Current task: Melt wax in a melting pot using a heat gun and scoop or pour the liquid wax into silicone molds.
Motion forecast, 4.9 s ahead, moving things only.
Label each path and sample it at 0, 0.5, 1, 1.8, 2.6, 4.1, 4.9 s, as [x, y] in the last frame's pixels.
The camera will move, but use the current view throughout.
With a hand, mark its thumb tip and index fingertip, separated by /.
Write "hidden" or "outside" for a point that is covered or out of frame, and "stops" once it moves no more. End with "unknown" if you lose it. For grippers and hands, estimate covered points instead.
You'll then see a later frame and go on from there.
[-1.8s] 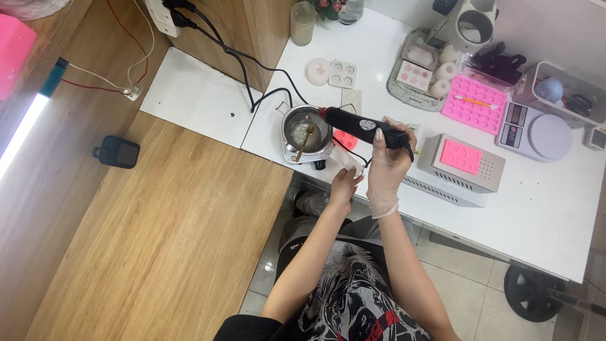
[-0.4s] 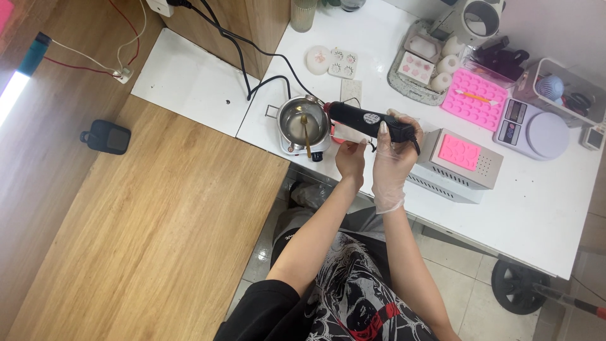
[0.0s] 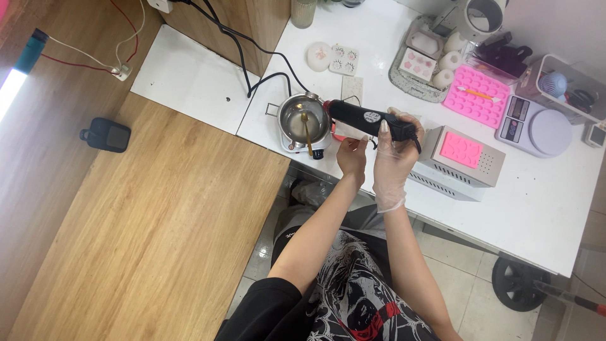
black heat gun with red nozzle: [368, 119] [368, 120] [368, 119] [367, 120] [367, 120] [365, 121] [385, 104]
long gold spoon: [307, 134] [307, 134] [307, 134] [307, 134] [307, 134] [307, 134] [290, 127]
left hand: [366, 137]/[362, 141] [366, 137]/[362, 141] [367, 137]/[362, 139] [367, 137]/[362, 140] [366, 137]/[361, 140] [366, 138]/[361, 141] [316, 168]/[314, 171]
right hand: [384, 125]/[401, 117] [382, 126]/[399, 118] [383, 126]/[399, 118] [381, 127]/[397, 118] [380, 126]/[397, 118] [379, 127]/[395, 119] [416, 102]/[428, 92]

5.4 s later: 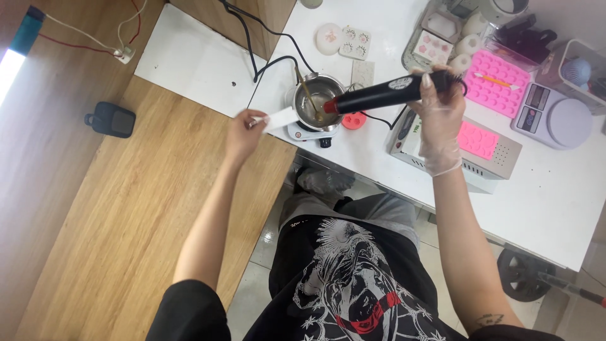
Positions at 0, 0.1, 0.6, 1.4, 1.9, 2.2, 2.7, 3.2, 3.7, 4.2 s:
black heat gun with red nozzle: [388, 93] [387, 99] [375, 109] [361, 116] [361, 116] [360, 116] [359, 117] stops
steel melting pot with white handle: [318, 102] [320, 102] [311, 112] [309, 119] stops
long gold spoon: [307, 92] [311, 88] [316, 99] [320, 101] stops
left hand: [264, 123]/[265, 119] [259, 108]/[257, 104] [261, 73]/[255, 65] [281, 83]/[265, 56] stops
right hand: [426, 78]/[435, 69] [423, 86]/[430, 77] [414, 101]/[417, 94] [396, 108]/[399, 101] [403, 111]/[401, 107] [401, 111]/[401, 107] [400, 112]/[399, 109] [398, 113]/[397, 109] [393, 113]/[394, 110] [393, 114]/[394, 110]

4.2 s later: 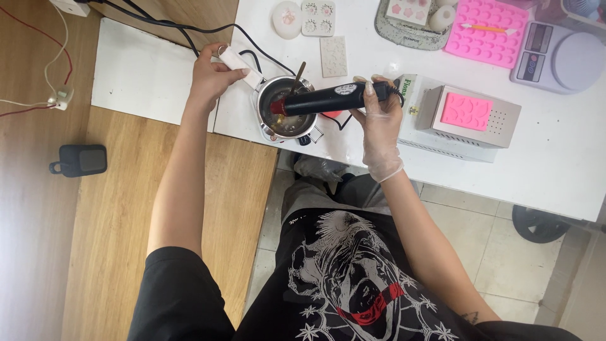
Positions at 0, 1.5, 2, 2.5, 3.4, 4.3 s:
black heat gun with red nozzle: [329, 99] [338, 93] [333, 78] [364, 60] [365, 69] [358, 69]
steel melting pot with white handle: [287, 107] [287, 96] [280, 95] [282, 99] [292, 105] [275, 100]
long gold spoon: [294, 84] [285, 80] [273, 83] [269, 96] [278, 106] [239, 112]
left hand: [246, 72]/[225, 45] [233, 85]/[213, 68] [225, 105]/[205, 99] [242, 138]/[230, 138] [275, 143]/[281, 147] [276, 147]/[286, 155]
right hand: [369, 87]/[372, 80] [388, 84]/[385, 77] [391, 85]/[374, 86] [395, 95]/[381, 84] [381, 99]/[370, 92] [245, 126]/[238, 109]

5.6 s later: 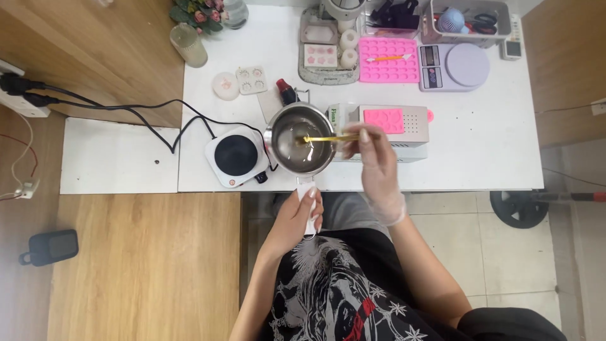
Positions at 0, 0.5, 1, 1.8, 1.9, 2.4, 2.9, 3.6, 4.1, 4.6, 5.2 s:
steel melting pot with white handle: [300, 139] [368, 130] [381, 123] [374, 119] [375, 118] [368, 113] [360, 108] [348, 103] [348, 103] [353, 101] [362, 104]
long gold spoon: [329, 138] [405, 127] [413, 124] [400, 126] [399, 128] [398, 125] [401, 119] [407, 120] [408, 115] [411, 110] [388, 116]
left hand: [312, 190]/[319, 204] [372, 179]/[372, 196] [382, 169]/[382, 185] [379, 160]/[378, 178] [380, 158]/[378, 177] [373, 156]/[372, 174] [365, 152]/[366, 169] [353, 147]/[355, 164] [353, 147]/[353, 164] [357, 144]/[357, 161] [363, 149]/[362, 165]
right hand: [365, 134]/[350, 129] [446, 129]/[431, 128] [468, 127]/[444, 133] [443, 124]/[423, 131] [443, 124]/[423, 131] [444, 119]/[423, 126] [447, 114]/[426, 120] [447, 116]/[426, 124] [445, 114]/[426, 120] [458, 112]/[436, 118] [426, 109]/[409, 117]

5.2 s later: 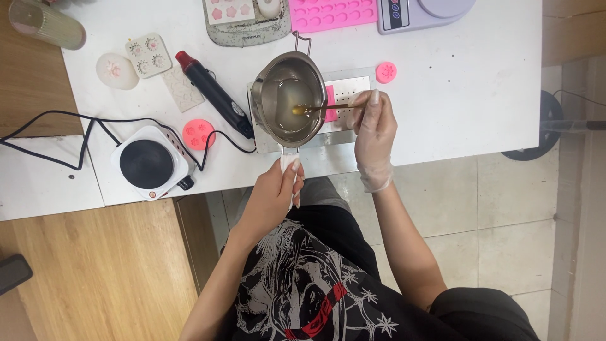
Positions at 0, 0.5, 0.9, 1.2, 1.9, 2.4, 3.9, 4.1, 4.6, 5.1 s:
steel melting pot with white handle: [290, 99] [277, 96] [270, 97] [270, 97] [270, 98] [273, 99] [277, 99] stops
long gold spoon: [329, 107] [347, 102] [359, 103] [359, 102] stops
left hand: [296, 163]/[299, 178] [287, 160]/[292, 175] stops
right hand: [378, 95]/[358, 104] [400, 90]/[378, 100] [412, 94]/[389, 104] [411, 94]/[388, 103] [399, 100]/[382, 107] [409, 99]/[389, 105] [419, 95]/[395, 105] [414, 97]/[392, 106] [412, 99]/[392, 106] [406, 101]/[387, 106]

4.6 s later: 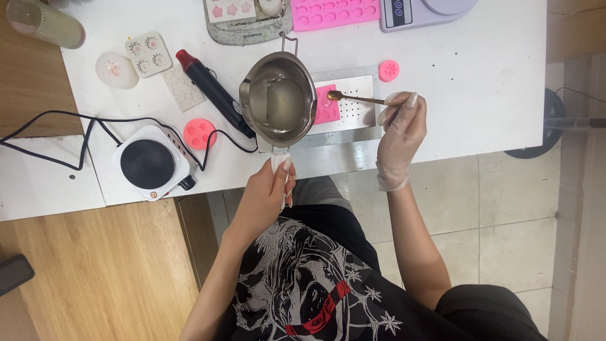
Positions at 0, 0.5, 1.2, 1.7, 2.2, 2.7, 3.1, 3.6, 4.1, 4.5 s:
long gold spoon: [364, 99] [363, 98] [367, 95] [365, 93] [356, 93] [355, 90] [356, 86] [356, 84] [355, 80] [352, 78]
right hand: [414, 98]/[394, 105] [408, 100]/[389, 105] [425, 90]/[398, 98] [418, 81]/[392, 93] [394, 70]/[378, 92] [393, 66]/[377, 85] [394, 62]/[377, 80] [394, 57]/[378, 79] [388, 51]/[375, 72] [380, 47]/[369, 66]

